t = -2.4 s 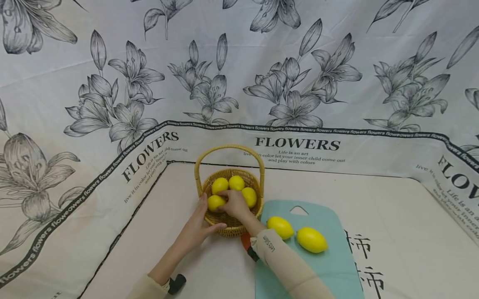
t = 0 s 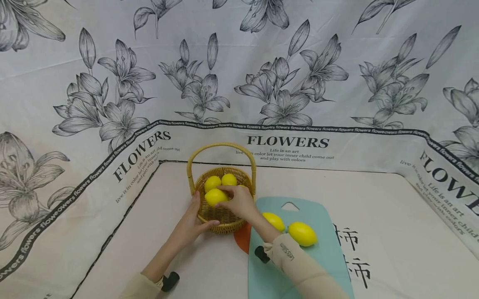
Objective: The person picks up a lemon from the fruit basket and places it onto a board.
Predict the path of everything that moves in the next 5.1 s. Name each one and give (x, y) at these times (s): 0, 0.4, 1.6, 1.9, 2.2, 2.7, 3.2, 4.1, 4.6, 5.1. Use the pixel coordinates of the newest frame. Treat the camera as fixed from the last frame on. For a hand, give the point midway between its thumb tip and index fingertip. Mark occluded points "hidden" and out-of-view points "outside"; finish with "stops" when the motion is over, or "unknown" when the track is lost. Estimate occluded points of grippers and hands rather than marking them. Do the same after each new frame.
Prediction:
yellow lemon: (216, 198) (218, 198) (226, 202) (229, 203) (232, 204) (237, 206) (243, 211) (250, 216) (256, 219) (261, 224)
right hand: (224, 195) (225, 195) (233, 200) (237, 201) (239, 203) (245, 204) (251, 208) (258, 213) (264, 217) (268, 221)

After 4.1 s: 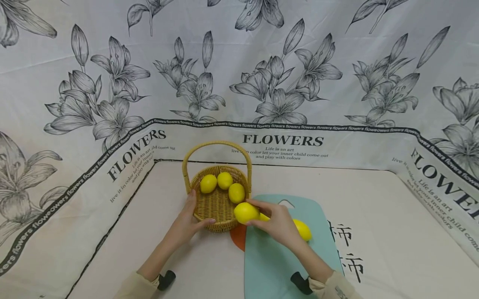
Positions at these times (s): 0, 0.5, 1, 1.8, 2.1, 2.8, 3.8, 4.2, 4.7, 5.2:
yellow lemon: (246, 213) (252, 217) (257, 221) (266, 234) (268, 237) (268, 244) (269, 244) (268, 246) (269, 248) (270, 249)
right hand: (254, 211) (260, 214) (264, 219) (272, 232) (273, 235) (274, 241) stops

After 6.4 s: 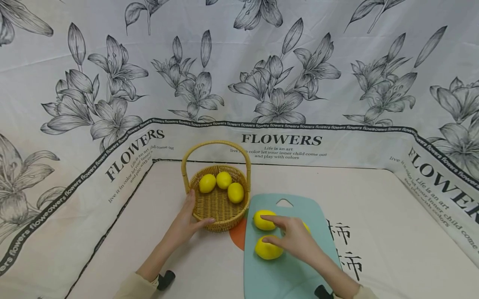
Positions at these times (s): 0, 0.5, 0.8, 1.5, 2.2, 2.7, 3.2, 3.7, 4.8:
right hand: (268, 228) (263, 220) (260, 217) (253, 209) (244, 199) (238, 192) (233, 187) stops

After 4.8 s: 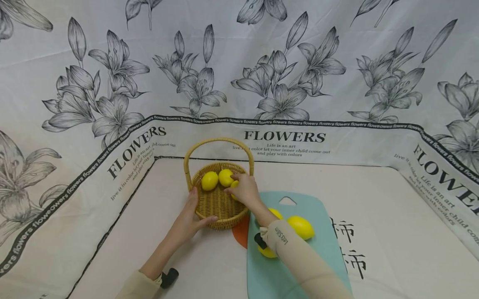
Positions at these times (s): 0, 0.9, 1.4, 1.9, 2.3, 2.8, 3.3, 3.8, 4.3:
right hand: (235, 182) (239, 185) (239, 186) (241, 189) (242, 190) (241, 190) (239, 188) (240, 184) (238, 183)

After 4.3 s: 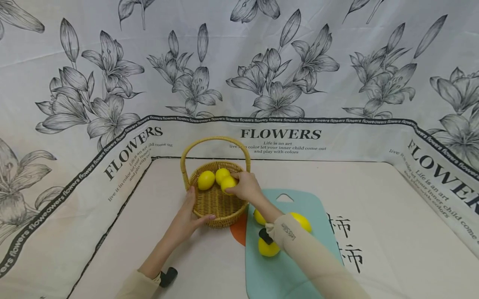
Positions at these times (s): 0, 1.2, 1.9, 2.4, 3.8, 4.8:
yellow lemon: (229, 184) (234, 184) (248, 184) (258, 191) (295, 226) (318, 247)
right hand: (235, 181) (241, 182) (256, 183) (267, 190) (303, 222) (325, 243)

